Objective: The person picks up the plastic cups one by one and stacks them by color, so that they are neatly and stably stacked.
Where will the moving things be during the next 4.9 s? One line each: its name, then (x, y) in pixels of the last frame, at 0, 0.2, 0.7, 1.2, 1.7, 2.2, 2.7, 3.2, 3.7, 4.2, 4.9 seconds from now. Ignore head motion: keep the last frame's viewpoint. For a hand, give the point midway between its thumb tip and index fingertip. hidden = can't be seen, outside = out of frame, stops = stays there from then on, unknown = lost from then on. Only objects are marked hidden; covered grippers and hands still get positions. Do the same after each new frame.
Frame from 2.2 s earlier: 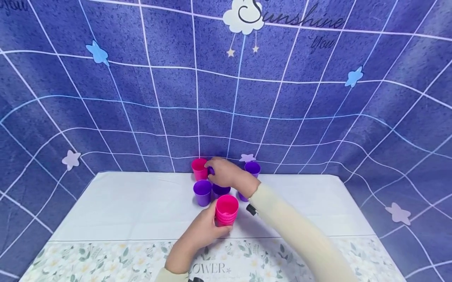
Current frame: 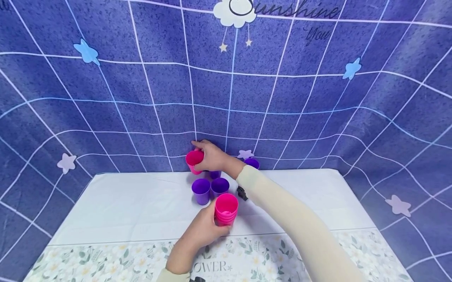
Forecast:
stack of pink plastic cups: (226, 211) (224, 209) (225, 209) (226, 209) (225, 208) (225, 208) (224, 210) (224, 212) (224, 214) (222, 214) (206, 211)
pink plastic cup: (195, 162) (195, 159) (198, 156) (203, 162) (223, 164) (226, 173) (229, 181) (228, 187) (226, 198) (223, 200) (203, 199)
left hand: (225, 214) (224, 212) (225, 212) (225, 211) (224, 213) (225, 213) (225, 211) (225, 212) (224, 210) (223, 210) (205, 213)
right hand: (188, 154) (188, 151) (192, 141) (195, 153) (212, 160) (216, 168) (219, 179) (218, 184) (218, 197) (214, 201) (226, 189)

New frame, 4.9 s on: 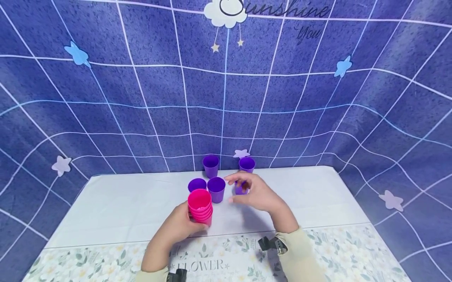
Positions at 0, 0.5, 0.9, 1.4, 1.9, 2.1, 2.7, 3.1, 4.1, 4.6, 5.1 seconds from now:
stack of pink plastic cups: (201, 213) (188, 211) stops
pink plastic cup: (199, 201) (185, 198) stops
purple plastic cup: (242, 186) (242, 186) (243, 184) (243, 185) (243, 188) (241, 190) (237, 196) (235, 201) (229, 211) stops
left hand: (202, 215) (187, 211) (190, 212) (185, 203) (197, 193) (201, 195) (219, 199) (229, 202) (225, 210) (224, 212) (222, 213)
right hand: (223, 190) (244, 176) (237, 182) (236, 184) (235, 187) (234, 190) (231, 197) (231, 201) (231, 209) (223, 185) (211, 188)

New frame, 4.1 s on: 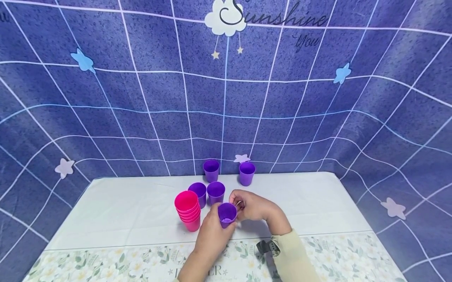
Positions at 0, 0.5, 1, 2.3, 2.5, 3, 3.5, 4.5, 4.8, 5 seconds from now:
purple plastic cup: (215, 193) (215, 193) (216, 192) (230, 188) (229, 195) (225, 206) (225, 211) stops
right hand: (231, 214) (223, 190) (211, 192) (225, 186) (224, 193) (222, 208) (221, 213) (234, 193) (242, 178) (243, 173)

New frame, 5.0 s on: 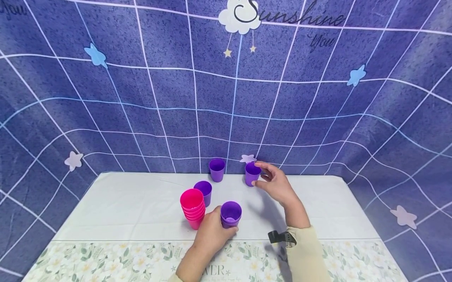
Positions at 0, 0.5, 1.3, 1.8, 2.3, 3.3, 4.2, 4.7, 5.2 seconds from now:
purple plastic cup: (231, 212) (231, 212) (231, 213) (231, 213) (231, 212) (231, 214) (230, 221) stops
purple plastic cup: (252, 174) (252, 174) (252, 174) (253, 175) (251, 175) (242, 187) (232, 202) (233, 208) (232, 209)
right hand: (250, 174) (252, 170) (249, 172) (251, 168) (250, 167) (238, 180) (228, 202) (228, 209) (227, 195)

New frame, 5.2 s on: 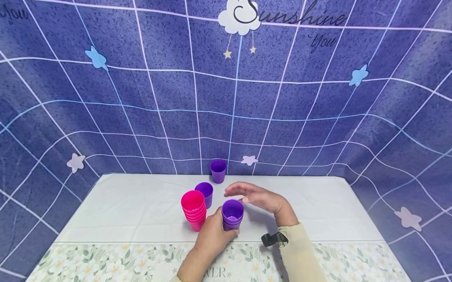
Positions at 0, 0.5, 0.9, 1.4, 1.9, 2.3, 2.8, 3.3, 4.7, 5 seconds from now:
purple plastic cup: (205, 193) (205, 193) (205, 193) (215, 196) (219, 193) (223, 188) (229, 185) (232, 185) (238, 184) (237, 186)
right hand: (228, 196) (219, 184) (215, 187) (219, 187) (221, 186) (223, 184) (225, 180) (225, 185) (231, 178) (230, 179)

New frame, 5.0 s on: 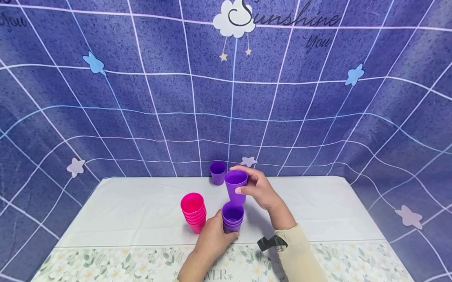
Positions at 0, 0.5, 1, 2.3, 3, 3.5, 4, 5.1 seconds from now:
purple plastic cup: (232, 215) (232, 217) (232, 221) (232, 223) (232, 223) (233, 223) (233, 223) (234, 229)
purple plastic cup: (236, 187) (234, 193) (232, 198) (232, 210) (233, 210) (234, 211) (234, 211) (235, 216)
right hand: (228, 180) (225, 185) (224, 192) (226, 213) (223, 203) (229, 177) (228, 174) (215, 176)

